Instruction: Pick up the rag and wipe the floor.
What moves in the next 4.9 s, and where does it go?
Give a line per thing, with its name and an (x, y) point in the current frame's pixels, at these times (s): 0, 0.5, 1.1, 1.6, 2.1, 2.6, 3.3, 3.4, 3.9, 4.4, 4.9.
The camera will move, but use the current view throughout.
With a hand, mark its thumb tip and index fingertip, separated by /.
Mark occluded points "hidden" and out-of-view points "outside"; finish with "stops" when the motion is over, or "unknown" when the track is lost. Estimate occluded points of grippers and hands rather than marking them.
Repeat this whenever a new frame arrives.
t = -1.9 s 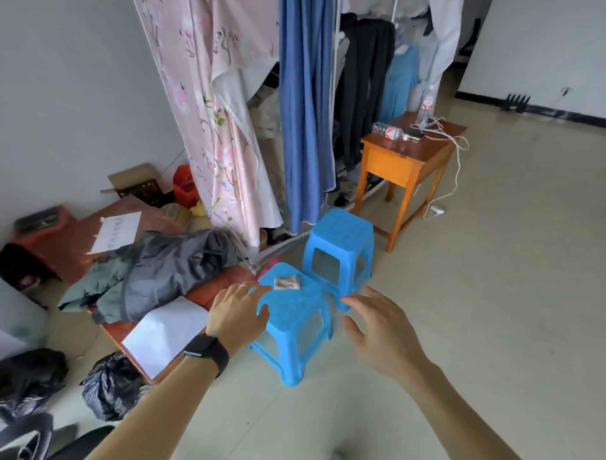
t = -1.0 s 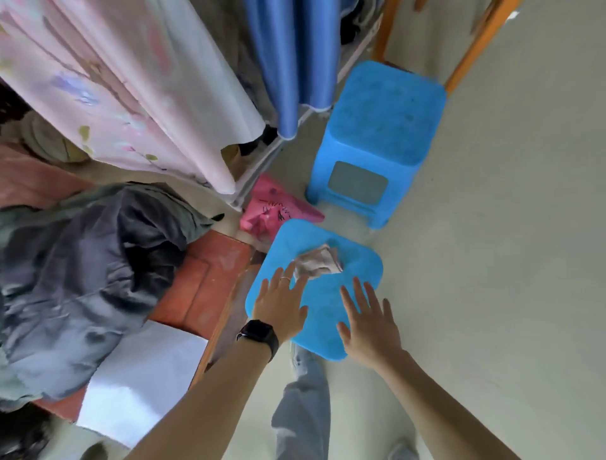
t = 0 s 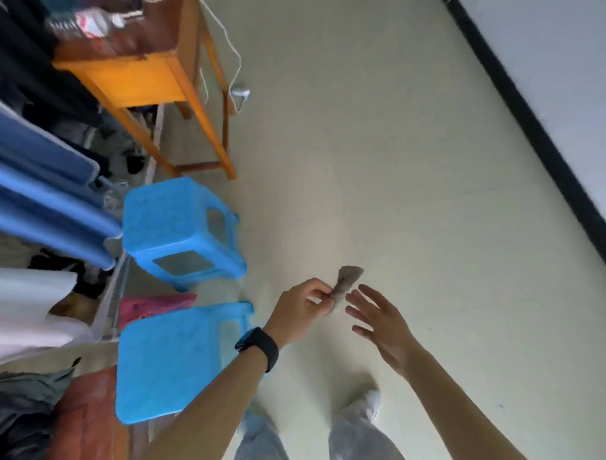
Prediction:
small gray rag: (344, 283) outside outside outside outside outside outside outside outside outside outside
left hand: (332, 302)/(333, 299) (575, 240)/(575, 240) outside outside outside outside outside outside outside outside outside
right hand: (352, 296)/(354, 285) outside outside outside outside outside outside outside outside outside outside

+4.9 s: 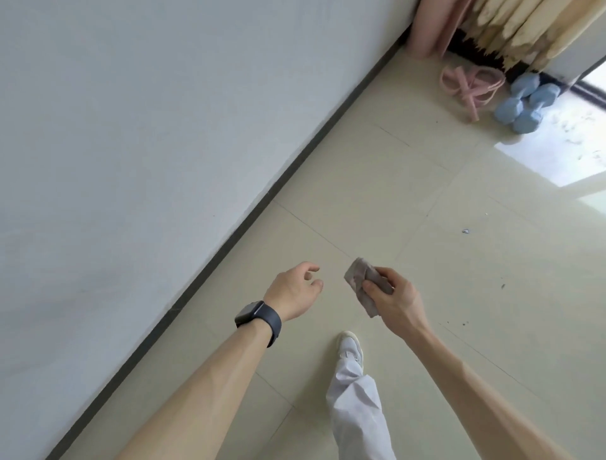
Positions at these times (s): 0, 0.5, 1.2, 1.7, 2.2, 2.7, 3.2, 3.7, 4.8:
small gray rag: (365, 285) (373, 269) (367, 214) (344, 199) (325, 171) (311, 154) (312, 183) (326, 209) (364, 245)
left hand: (320, 280)/(318, 268) (336, 253)/(335, 235) (346, 247)/(340, 226) (305, 217)/(294, 201) (301, 216)/(293, 201) (301, 217)/(294, 202) (301, 217)/(295, 202) (303, 217)/(295, 202) (327, 255)/(326, 241)
right hand: (368, 283)/(365, 274) (377, 270)/(375, 268) (365, 228)/(370, 214) (341, 213)/(347, 197) (323, 183)/(328, 169) (308, 166)/(313, 153) (315, 195)/(314, 183) (329, 222)/(329, 209) (364, 258)/(367, 244)

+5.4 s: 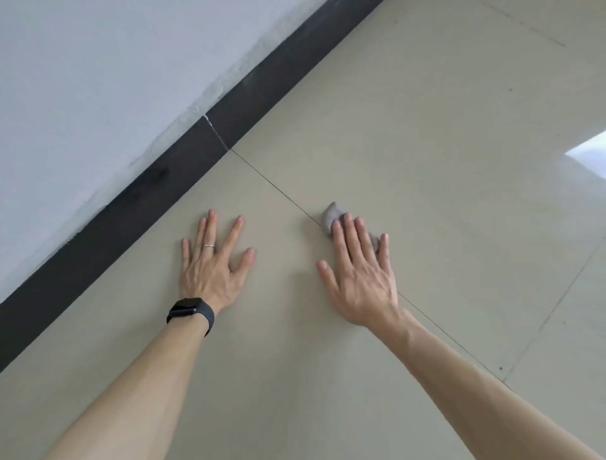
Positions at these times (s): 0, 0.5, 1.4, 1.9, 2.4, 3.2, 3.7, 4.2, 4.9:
small gray rag: (338, 221) (251, 205) (274, 245) (348, 309) (403, 362) (367, 346) (256, 306) (177, 283) (119, 286)
left hand: (248, 251)/(236, 218) (249, 251)/(235, 217) (245, 252)/(219, 217) (244, 248)/(221, 215) (348, 327)/(319, 283) (219, 432)/(206, 376) (196, 447)/(170, 391) (125, 437)/(68, 418) (123, 438)/(71, 418)
right hand: (325, 259)/(342, 223) (262, 236)/(256, 202) (286, 276)/(280, 242) (358, 348)/(355, 305) (402, 409)/(411, 363) (341, 378)/(371, 341) (249, 344)/(270, 298) (180, 319)/(187, 273) (133, 319)/(128, 274)

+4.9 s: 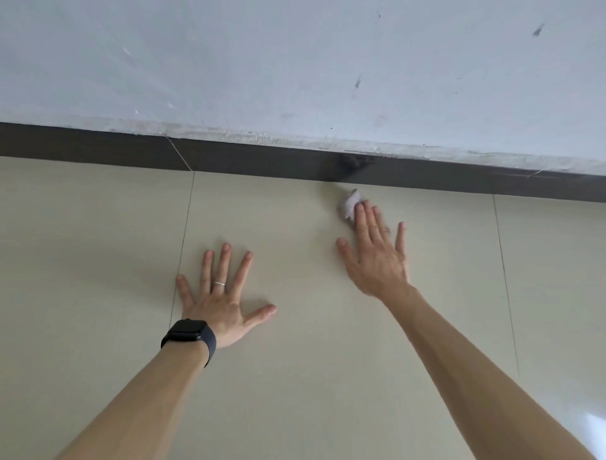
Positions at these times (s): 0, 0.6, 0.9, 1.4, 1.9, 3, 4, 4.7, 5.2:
small gray rag: (354, 208) (376, 191) (319, 300) (356, 342) (299, 401) outside (133, 421) (285, 327) (296, 259)
left hand: (275, 305)/(247, 254) (272, 307)/(247, 254) (272, 306)/(247, 254) (272, 308)/(251, 258) (274, 337)/(280, 291) (274, 338)/(279, 291) (152, 368)/(192, 337) (158, 274)/(183, 244) (159, 274)/(177, 229)
right hand: (343, 238)/(363, 205) (356, 213)/(383, 195) (330, 328)/(330, 291) (354, 378)/(365, 338) (268, 456)/(313, 401) outside outside/(152, 427) (253, 345)/(301, 338) (263, 278)/(311, 272)

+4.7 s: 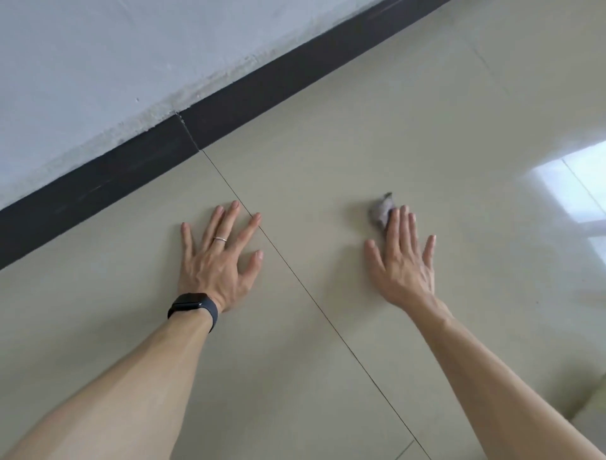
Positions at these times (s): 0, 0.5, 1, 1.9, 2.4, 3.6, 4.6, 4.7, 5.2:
small gray rag: (383, 212) (350, 159) (317, 127) (281, 147) (321, 307) (419, 381) (334, 286) (280, 305) (201, 305)
left hand: (254, 252)/(253, 215) (256, 251)/(236, 207) (256, 252)/(236, 206) (257, 252)/(237, 208) (257, 253)/(239, 209) (307, 344)/(290, 284) (199, 335)/(196, 290) (197, 333)/(188, 286) (146, 313)/(122, 272)
right hand: (371, 241)/(398, 211) (337, 192)/(366, 161) (314, 159)/(332, 127) (295, 170)/(298, 137) (353, 324)/(336, 291) (430, 438)/(436, 386) (341, 311)/(347, 284) (291, 335)/(292, 304) (227, 324)/(215, 296)

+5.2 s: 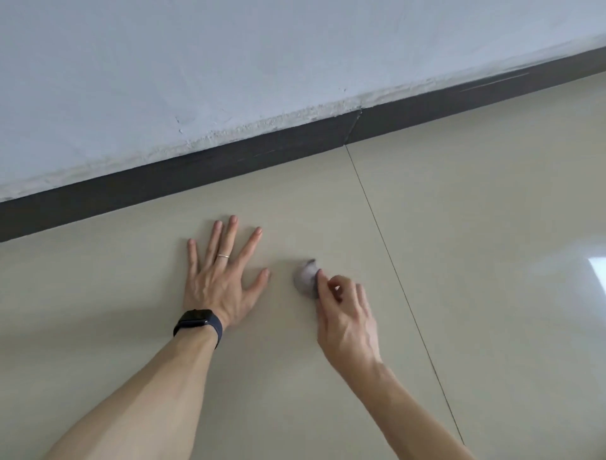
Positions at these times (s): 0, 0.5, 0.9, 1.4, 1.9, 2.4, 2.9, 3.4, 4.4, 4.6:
small gray rag: (309, 278) (312, 211) (362, 145) (290, 247) (293, 317) (313, 372) (334, 449) outside outside outside
left hand: (263, 270)/(254, 229) (262, 271)/(254, 229) (263, 271)/(253, 228) (257, 268)/(254, 230) (254, 269)/(254, 232) (264, 295)/(255, 256) (282, 370)/(289, 330) (279, 371)/(284, 330) outside outside/(63, 454)
right hand: (327, 303)/(325, 274) (326, 232)/(328, 206) (363, 167)/(369, 149) (314, 265)/(299, 235) (319, 334)/(301, 304) (335, 393)/(322, 362) outside/(350, 447) outside outside/(150, 451) outside

